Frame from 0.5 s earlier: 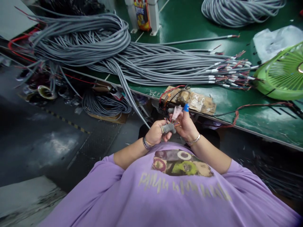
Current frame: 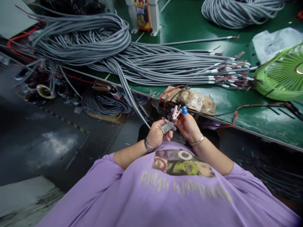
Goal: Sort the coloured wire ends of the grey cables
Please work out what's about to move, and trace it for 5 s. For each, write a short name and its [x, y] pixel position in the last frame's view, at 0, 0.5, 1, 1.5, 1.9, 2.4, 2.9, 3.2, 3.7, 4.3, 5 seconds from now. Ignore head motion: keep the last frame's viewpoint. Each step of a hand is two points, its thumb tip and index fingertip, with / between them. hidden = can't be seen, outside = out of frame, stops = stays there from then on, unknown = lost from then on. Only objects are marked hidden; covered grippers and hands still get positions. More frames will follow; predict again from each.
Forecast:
left hand: [174, 123]/[173, 129] [175, 123]/[173, 129] [172, 126]/[171, 132] [175, 127]/[172, 132] [178, 131]/[174, 135] [175, 128]/[173, 132] [172, 126]/[172, 132] [175, 125]/[175, 132] [176, 125]/[176, 130] [176, 127]/[176, 134] [177, 123]/[176, 130]
right hand: [183, 106]/[175, 113] [183, 102]/[174, 111] [180, 117]/[172, 122] [173, 124]/[172, 124] [171, 125]/[172, 125] [171, 124]/[171, 123] [181, 112]/[177, 118] [179, 110]/[177, 117] [182, 103]/[175, 112] [187, 103]/[175, 112] [183, 104]/[173, 114]

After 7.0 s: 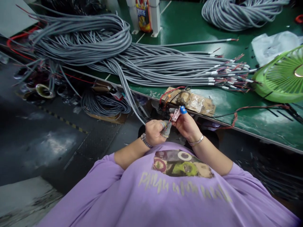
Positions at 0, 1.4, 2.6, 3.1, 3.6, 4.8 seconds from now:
bunch of grey cables with coloured wire ends: hidden hidden [139, 65] [129, 100] [127, 97] [123, 99]
left hand: [170, 128]/[167, 127] [167, 124]/[165, 130] [168, 77]/[169, 68] [175, 137]/[174, 133] [164, 129]/[165, 133] unknown
right hand: [182, 104]/[175, 112] [191, 120]/[193, 125] [218, 98]/[215, 94] unknown

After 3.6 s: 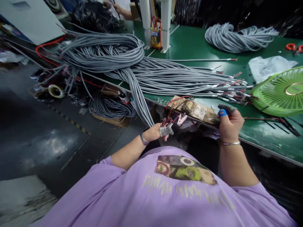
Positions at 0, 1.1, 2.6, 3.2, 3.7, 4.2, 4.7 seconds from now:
right hand: [220, 111]/[220, 107] [177, 150]/[175, 151] unknown

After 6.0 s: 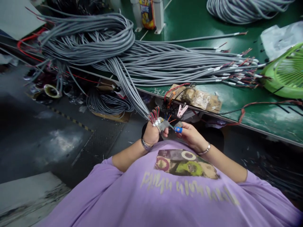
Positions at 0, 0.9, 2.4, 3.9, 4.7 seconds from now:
left hand: [169, 121]/[166, 128] [178, 123]/[172, 127] [181, 123]/[175, 131] stops
right hand: [175, 128]/[178, 130] [188, 101]/[179, 110] stops

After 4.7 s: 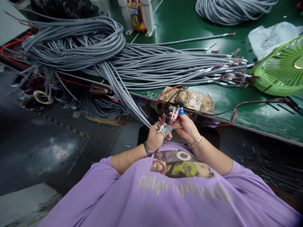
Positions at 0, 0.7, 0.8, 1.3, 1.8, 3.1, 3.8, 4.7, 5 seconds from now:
left hand: [174, 126]/[170, 135] [170, 128]/[168, 137] [171, 129]/[168, 137] [168, 127]/[167, 136] [173, 125]/[171, 133] [169, 129]/[167, 137] [165, 126]/[165, 132] [169, 129]/[167, 136] [164, 126]/[164, 132]
right hand: [181, 105]/[172, 113] [176, 123]/[170, 127] [174, 127]/[171, 127] [177, 121]/[173, 123] [182, 104]/[170, 111] [176, 125]/[172, 127] [167, 125]/[169, 128] stops

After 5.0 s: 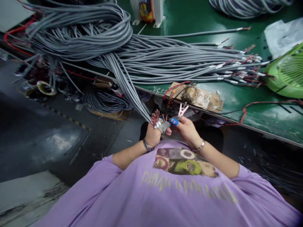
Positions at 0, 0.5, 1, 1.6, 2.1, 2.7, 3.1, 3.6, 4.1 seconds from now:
left hand: [169, 122]/[169, 128] [170, 122]/[168, 128] [177, 125]/[173, 133] [180, 123]/[175, 129] [182, 123]/[176, 128] [179, 122]/[176, 131] [181, 123]/[176, 128] [181, 127]/[176, 133] [178, 121]/[176, 129]
right hand: [172, 120]/[174, 123] [180, 116]/[182, 120] [177, 121]/[175, 121] [192, 101]/[180, 112] unknown

